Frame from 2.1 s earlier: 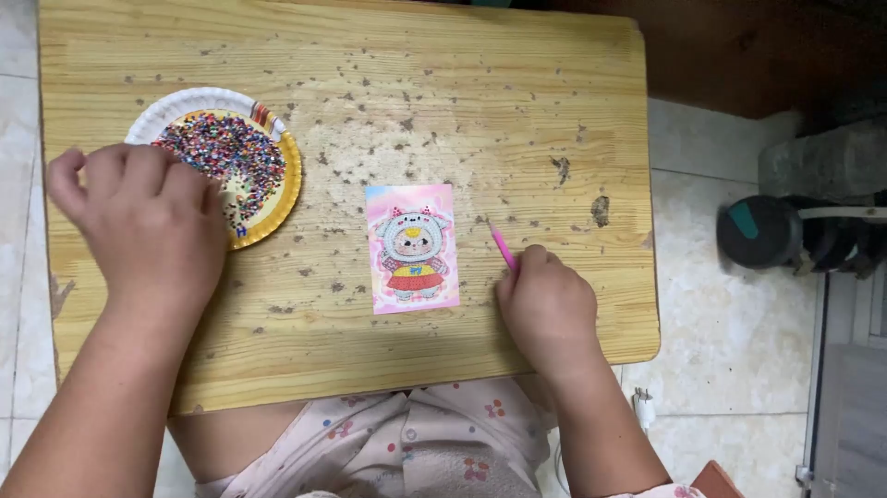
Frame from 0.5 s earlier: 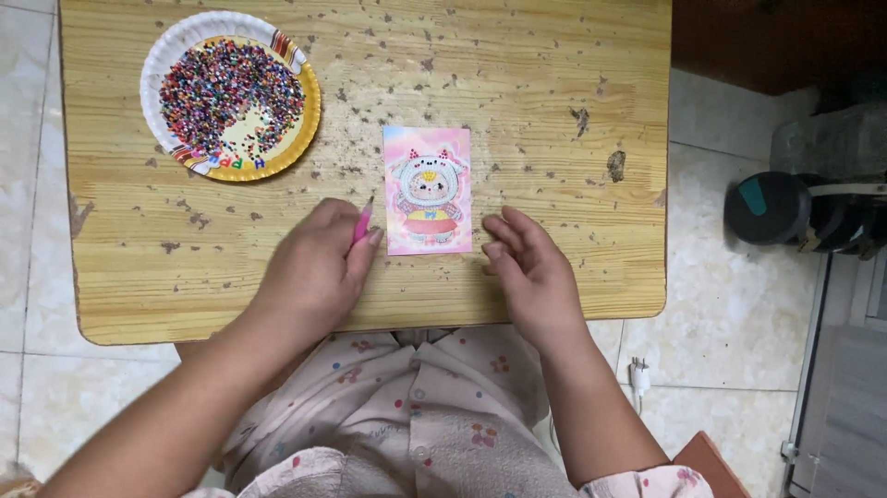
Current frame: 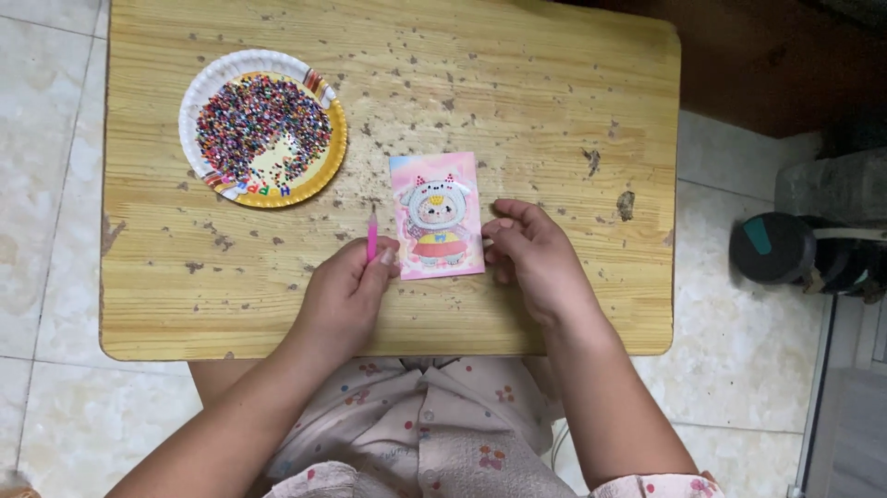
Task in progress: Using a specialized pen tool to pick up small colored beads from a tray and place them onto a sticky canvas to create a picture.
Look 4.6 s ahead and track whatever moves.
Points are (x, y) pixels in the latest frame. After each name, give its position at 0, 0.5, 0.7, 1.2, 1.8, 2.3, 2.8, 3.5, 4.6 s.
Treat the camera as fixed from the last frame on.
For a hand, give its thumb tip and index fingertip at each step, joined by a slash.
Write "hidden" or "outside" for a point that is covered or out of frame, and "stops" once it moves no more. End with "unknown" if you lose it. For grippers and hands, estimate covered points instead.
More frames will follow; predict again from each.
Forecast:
pink diamond painting pen: (371, 241) (375, 245) (264, 179) (151, 98) (145, 95) (106, 113) (205, 106) (226, 116) (227, 117)
pink cartoon picture card: (437, 216) (431, 214) (446, 189) (442, 178) (447, 180) (451, 196) (460, 191) (458, 197) (460, 202)
left hand: (385, 253)/(393, 275) (384, 258)/(389, 273) (279, 187)/(311, 190) (166, 111)/(199, 129) (209, 140)/(182, 96) (97, 104)/(114, 85) (222, 102)/(239, 109) (236, 109)/(251, 121) (238, 107)/(259, 125)
right hand: (492, 232)/(497, 207) (460, 216)/(468, 209) (474, 189)/(493, 172) (466, 183)/(458, 175) (472, 181)/(452, 168) (473, 193)/(457, 182) (482, 182)/(463, 172) (478, 188)/(466, 187) (480, 194)/(468, 192)

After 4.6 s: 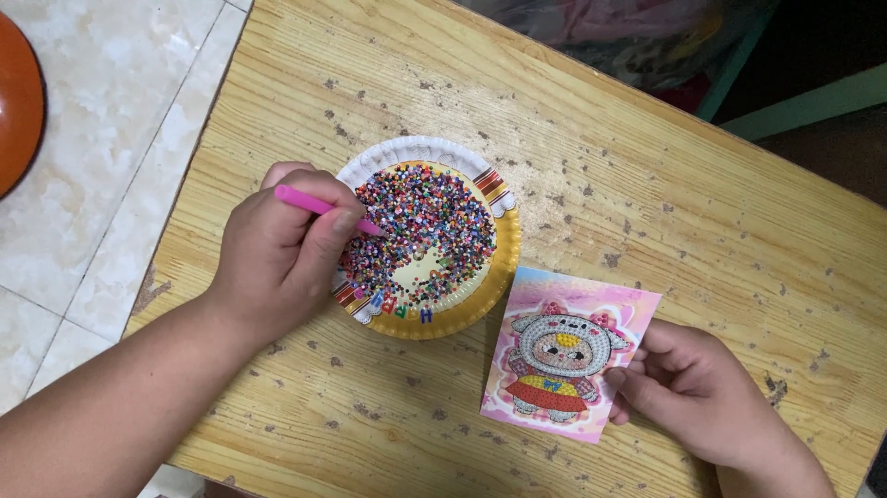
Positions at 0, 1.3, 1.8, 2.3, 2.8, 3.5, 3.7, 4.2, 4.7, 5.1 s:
pink diamond painting pen: (330, 212) (333, 211) (342, 221) (342, 226) (346, 224) (340, 223) (342, 224) stops
left hand: (349, 206)/(367, 226) (356, 210)/(362, 220) (363, 225)/(375, 233) (365, 226)/(373, 232) (368, 223)/(374, 232) (361, 228)/(368, 233) (362, 226)/(369, 231) (369, 224)/(374, 229) (362, 223)/(370, 228) (369, 227)/(377, 233)

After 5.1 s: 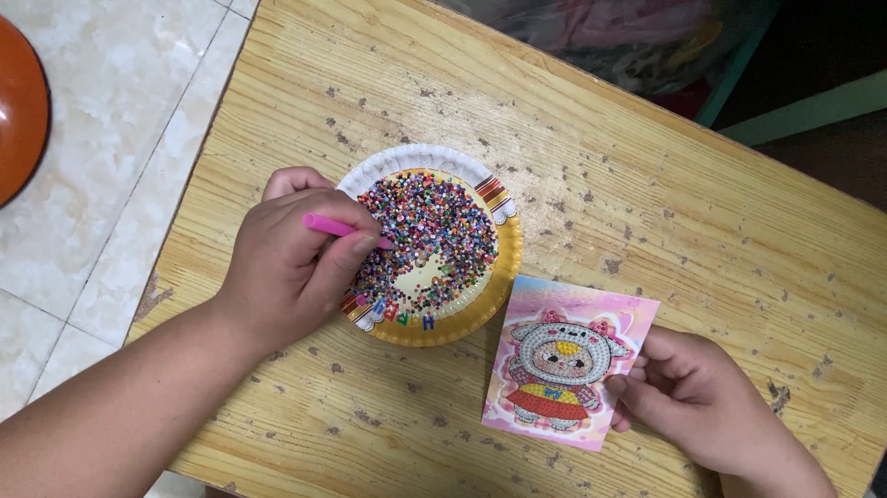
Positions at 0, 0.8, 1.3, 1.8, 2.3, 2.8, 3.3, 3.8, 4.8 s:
pink diamond painting pen: (349, 232) (343, 242) (371, 279) (329, 241) (350, 247) (323, 215) (367, 250) (413, 310) (308, 195)
left hand: (371, 233)/(379, 239) (350, 239)/(376, 249) (386, 278)/(389, 300) (343, 230)/(365, 251) (367, 239)/(380, 267) (340, 211)/(355, 230) (377, 271)/(369, 254) (419, 334)/(403, 306) (330, 197)/(339, 197)
right hand: (609, 389)/(589, 373) (610, 387)/(590, 371) (608, 379)/(587, 363) (606, 374)/(583, 357) (606, 372)/(589, 362) (608, 373)/(588, 358) (599, 373)/(572, 357) (598, 370)/(576, 359) (612, 376)/(594, 365)

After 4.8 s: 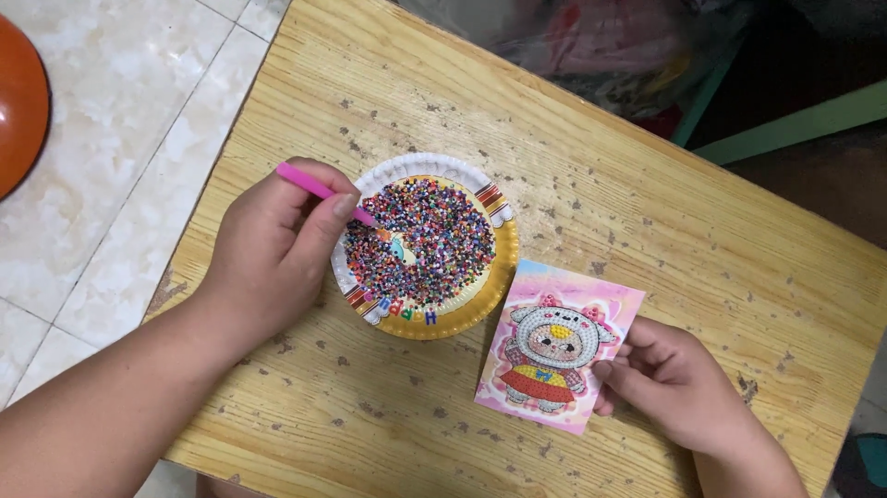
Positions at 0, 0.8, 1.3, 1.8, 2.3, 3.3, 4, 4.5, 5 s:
pink diamond painting pen: (328, 196) (381, 256) (379, 285) (377, 274) (336, 229) (342, 244) (317, 221) (333, 216) (344, 223)
left hand: (349, 198)/(356, 199) (391, 268)/(416, 294) (400, 261)/(436, 284) (395, 261)/(416, 297) (352, 213)/(376, 232) (365, 223)/(377, 262) (331, 201)/(345, 238) (351, 210)/(355, 232) (365, 219)/(362, 249)

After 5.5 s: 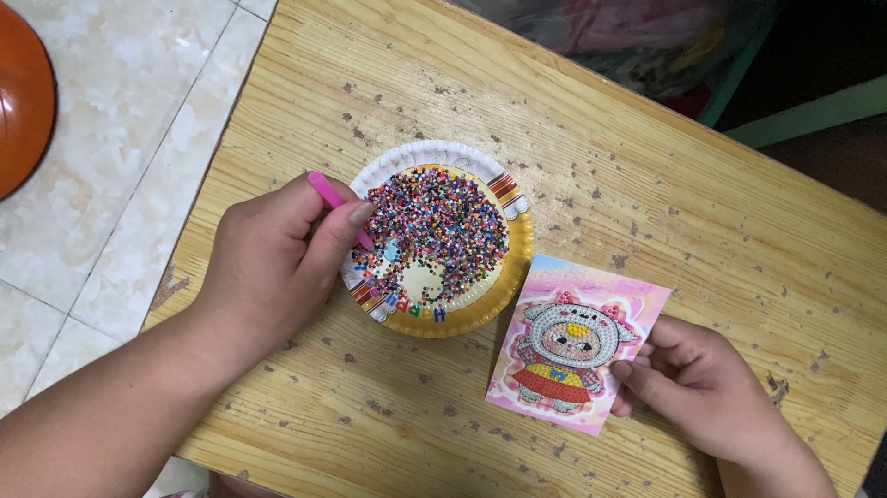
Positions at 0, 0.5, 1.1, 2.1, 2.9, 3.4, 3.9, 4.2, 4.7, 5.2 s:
pink diamond painting pen: (342, 213) (344, 215) (317, 210) (346, 222) (344, 218) (407, 277) (500, 391) (504, 383) stops
pink cartoon picture card: (575, 344) (575, 344) (574, 345) (574, 343) (574, 342) (568, 337) (559, 334) stops
left hand: (366, 209)/(361, 232) (365, 215)/(365, 235) (338, 210)/(338, 217) (362, 238)/(355, 242) (362, 233)/(352, 235) (426, 298)/(431, 277) (508, 398)/(522, 380) (509, 389)/(524, 368) (510, 382)/(524, 360) (508, 382)/(523, 359)
right hand: (615, 370)/(603, 363) (615, 370)/(602, 362) (615, 371)/(603, 363) (616, 369)/(601, 362) (616, 369)/(601, 359) (610, 367)/(587, 354) (599, 358)/(563, 339) (600, 356)/(568, 339) (605, 359)/(567, 327) (602, 355)/(563, 326)

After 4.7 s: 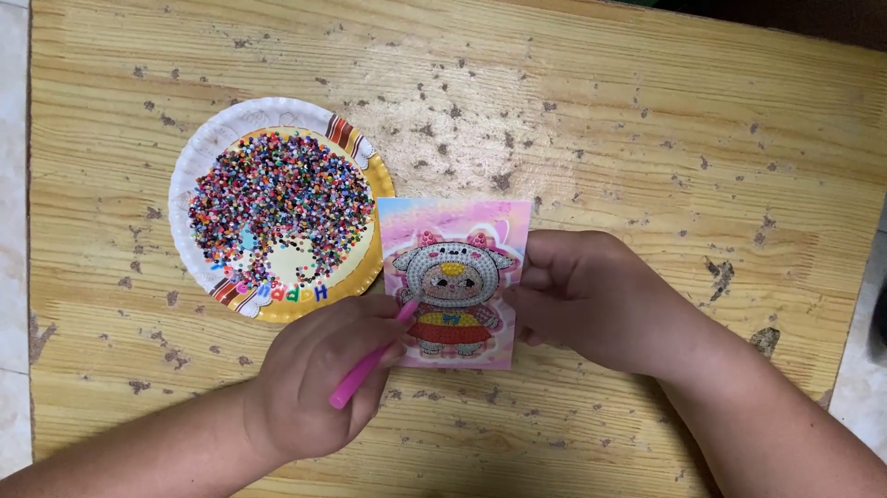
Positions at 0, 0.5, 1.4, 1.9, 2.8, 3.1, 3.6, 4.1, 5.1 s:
pink diamond painting pen: (374, 354) (376, 350) (373, 347) (376, 345) (121, 206) (138, 210) (141, 211) (125, 201) (132, 211)
pink cartoon picture card: (452, 284) (453, 284) (453, 284) (453, 286) (474, 283) stops
left hand: (389, 351)/(392, 326) (390, 352)/(394, 324) (389, 350)/(393, 321) (393, 347)/(394, 318) (140, 197)/(157, 222) (186, 220)/(171, 222) (184, 216)/(174, 225) (161, 201)/(167, 213) (141, 192)/(191, 178)
right hand: (504, 298)/(458, 275) (503, 295)/(457, 274) (504, 294)/(459, 279) (501, 295)/(460, 276) (516, 307)/(495, 294) (520, 306)/(509, 301) stops

